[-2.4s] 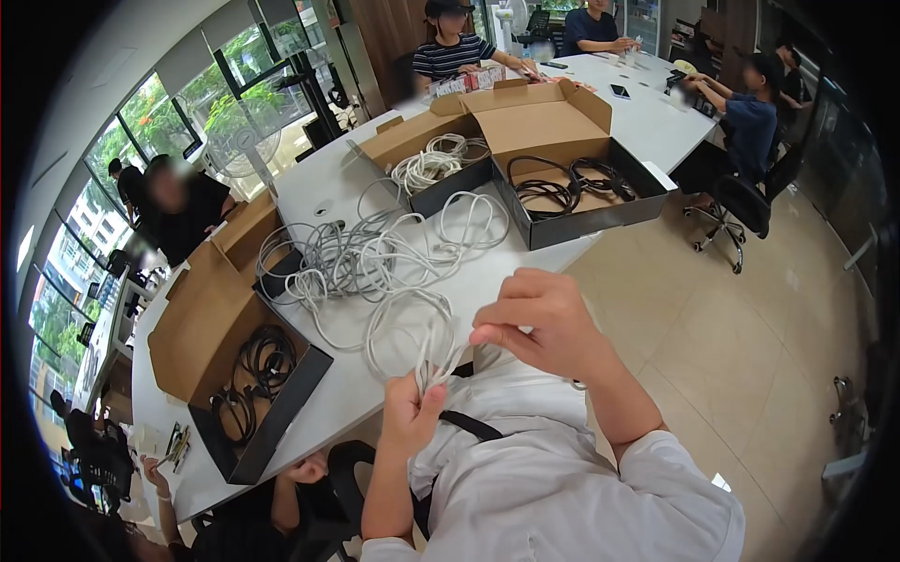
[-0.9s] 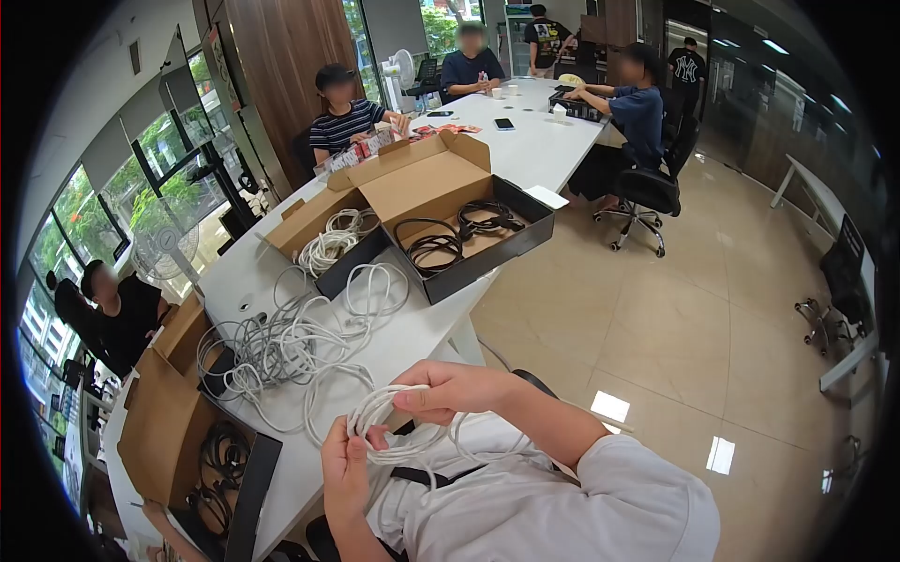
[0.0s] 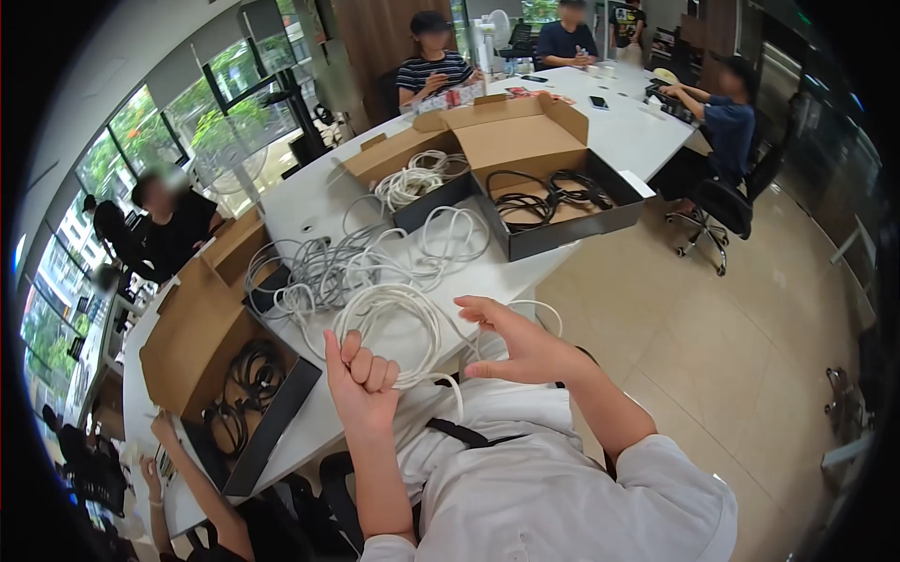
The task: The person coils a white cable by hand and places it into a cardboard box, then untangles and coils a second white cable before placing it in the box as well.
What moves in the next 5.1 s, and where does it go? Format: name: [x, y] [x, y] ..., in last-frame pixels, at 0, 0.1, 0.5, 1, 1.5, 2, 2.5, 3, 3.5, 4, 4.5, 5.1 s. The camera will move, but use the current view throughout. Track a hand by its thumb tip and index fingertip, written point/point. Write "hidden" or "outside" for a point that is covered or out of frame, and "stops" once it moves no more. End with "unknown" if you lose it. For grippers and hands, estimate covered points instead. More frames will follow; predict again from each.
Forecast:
white cable: [390, 334] [385, 336] [328, 343] [318, 349] [320, 338] [308, 338] [284, 345] [315, 332] [312, 334] [319, 334] [307, 336] [302, 336]
left hand: [322, 332]/[346, 362] [314, 334]/[337, 364] [259, 355]/[282, 381] [256, 362]/[275, 384] [265, 350]/[282, 372] [255, 354]/[273, 376] [237, 367]/[255, 387] [273, 350]/[287, 369] [268, 351]/[279, 373] [271, 346]/[280, 369] [254, 350]/[265, 372] [255, 352]/[268, 372]
right hand: [468, 370]/[458, 308] [466, 363]/[462, 305] [490, 316]/[484, 319] [524, 287]/[523, 284] [502, 318]/[479, 343] [515, 315]/[464, 368] [540, 304]/[495, 330] [456, 384]/[457, 362] [486, 358]/[474, 339] [499, 358]/[492, 339] [523, 346]/[519, 342] [546, 294]/[545, 324]

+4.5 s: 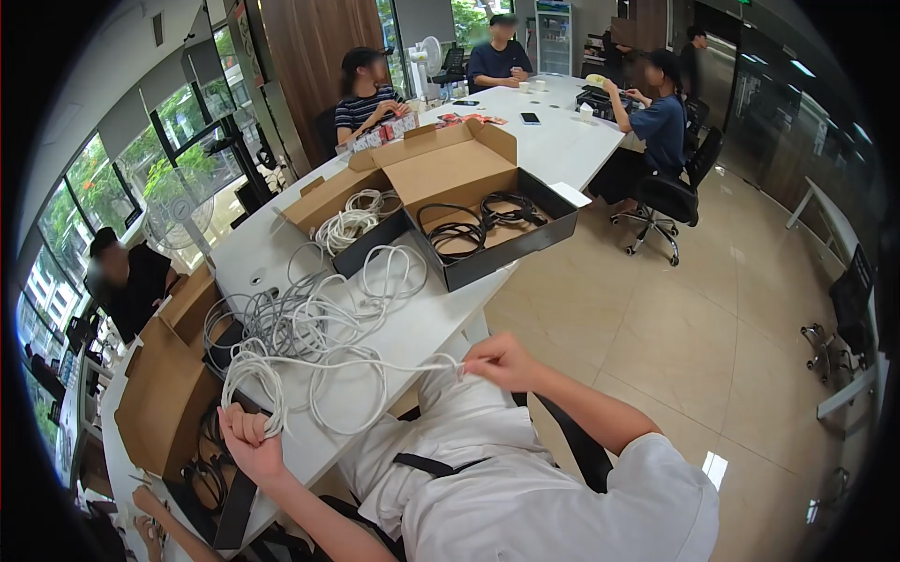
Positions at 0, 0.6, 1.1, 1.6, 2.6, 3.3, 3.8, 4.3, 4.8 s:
white cable: [260, 389] [256, 390] [242, 405] [249, 391] [328, 370] [373, 404] [389, 409] [303, 404] [311, 379]
left hand: [217, 407]/[229, 426] [217, 408]/[232, 426] [197, 421]/[214, 440] [231, 414]/[241, 408] [313, 376]/[332, 375] [352, 381]/[404, 396] [323, 406]/[351, 428] [235, 406]/[252, 427] [292, 420]/[312, 417]
right hand: [465, 374]/[462, 370] [480, 321]/[486, 350] [502, 348]/[482, 348] [479, 382]/[468, 375] [412, 405]/[397, 401] [373, 367]/[379, 342] [397, 321]/[405, 301] [447, 332]/[443, 334] [437, 383]/[413, 370]

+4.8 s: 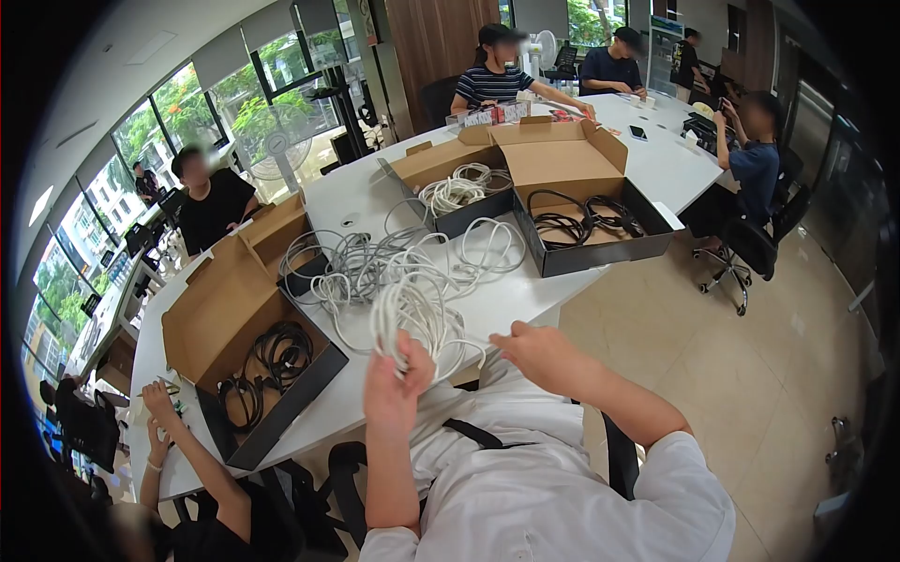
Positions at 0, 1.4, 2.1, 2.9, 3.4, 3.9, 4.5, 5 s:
white cable: [408, 320] [454, 330] [467, 370] [471, 353] [472, 359] [458, 365] [436, 336] [304, 318]
white cable: [453, 264] [453, 264] [453, 264] [453, 264] [453, 264] [453, 264] [453, 264] [425, 329]
left hand: [387, 352]/[407, 355] [459, 337]/[471, 341] [467, 341]/[486, 370] [462, 316]/[473, 315] [460, 322]/[482, 320] [439, 323]/[464, 315] [425, 310]/[438, 297] [261, 336]/[259, 312]
right hand: [520, 356]/[501, 339] [483, 372]/[477, 390] [472, 379]/[452, 334] [486, 360]/[472, 303] [493, 330]/[507, 319] [474, 326]/[471, 327] [476, 305]/[464, 305] [448, 384]/[423, 365]

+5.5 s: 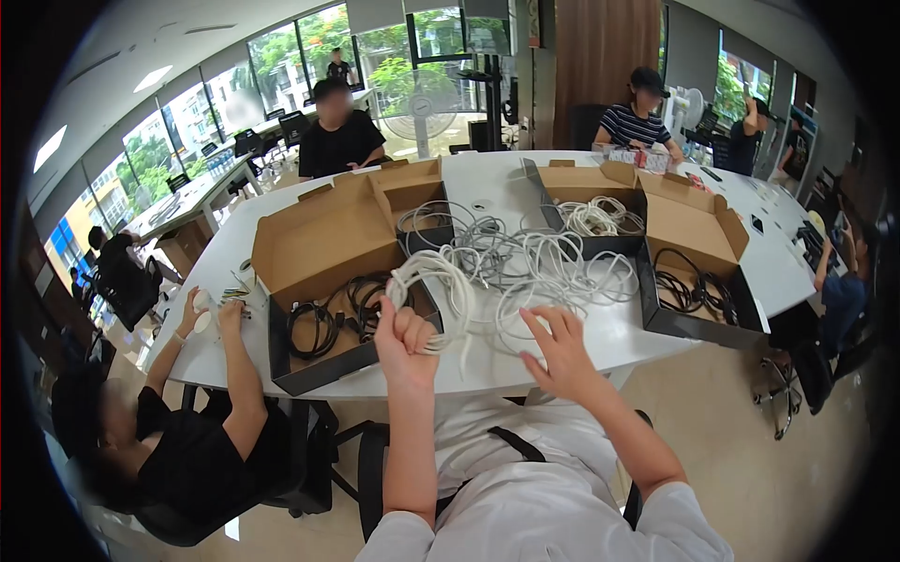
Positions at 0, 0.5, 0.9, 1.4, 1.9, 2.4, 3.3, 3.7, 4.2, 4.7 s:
white cable: [433, 298] [488, 322] [508, 338] [497, 346] [510, 354] [496, 364] [531, 282] [544, 254] [591, 187] [620, 208]
left hand: [380, 299]/[392, 287] [435, 314]/[451, 295] [489, 345]/[493, 319] [457, 337]/[471, 315] [508, 364]/[507, 339] [439, 338]/[462, 318] [499, 279]/[497, 267] [527, 255]/[507, 251] [562, 295]/[555, 268] [567, 312]/[569, 286]
right hand: [523, 358]/[529, 311] [511, 352]/[533, 290] [512, 349]/[516, 316] [514, 359]/[506, 330] [519, 368]/[515, 357] [545, 405]/[518, 373] [565, 286]/[561, 281] [568, 251]/[565, 244] [603, 196]/[601, 202] [632, 211]/[628, 212]

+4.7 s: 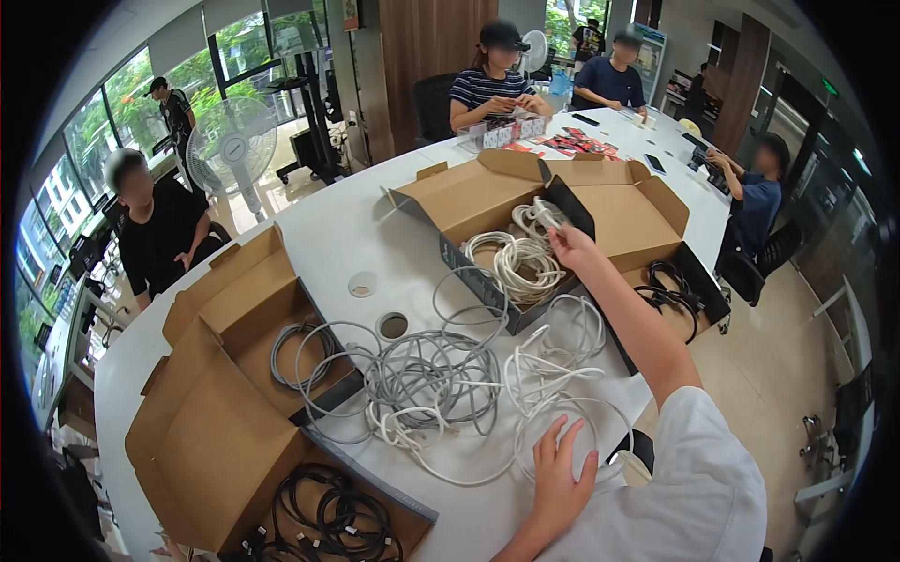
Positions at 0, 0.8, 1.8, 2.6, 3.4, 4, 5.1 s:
white cable: [555, 377] [555, 377] [540, 476] [554, 456] [608, 449] [607, 475] [521, 440]
left hand: [593, 455]/[580, 422] [607, 501]/[593, 478] outside outside outside [611, 518]/[579, 517] [578, 533]/[562, 518]
right hand: [559, 223]/[555, 225] [592, 406]/[562, 363] [619, 408]/[610, 372] [600, 384]/[599, 376] [656, 355]/[650, 365] [730, 471]/[705, 479] [591, 486]/[574, 485]

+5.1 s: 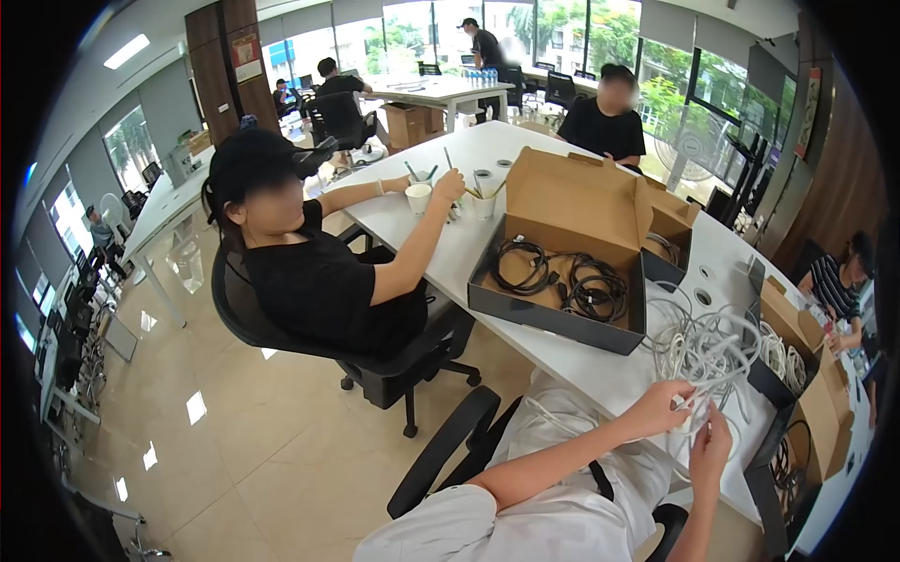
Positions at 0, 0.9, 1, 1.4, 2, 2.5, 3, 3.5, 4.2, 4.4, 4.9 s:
white cable: [710, 372] [688, 360] [688, 361] [698, 356] [718, 345] [704, 341] [717, 343] [728, 380] [738, 401] [733, 366] [775, 361]
left hand: [691, 414]/[697, 397] [607, 338]/[613, 330] [613, 338]/[618, 332] [637, 342]/[637, 339] [634, 314]/[643, 312] [673, 338]/[679, 339] [662, 337]/[662, 333] [679, 356]/[681, 352] [626, 325]/[625, 319] [609, 310]/[608, 303] [621, 376]/[615, 369]
right hand: [709, 425]/[712, 402] [764, 386]/[766, 383] [757, 391]/[756, 388] [740, 394]/[739, 380] [779, 395]/[784, 387] [688, 375]/[691, 365] [779, 326]/[781, 315] [794, 352]/[794, 338] [794, 420]/[795, 398] [808, 393]/[809, 389] [846, 364]/[837, 369]

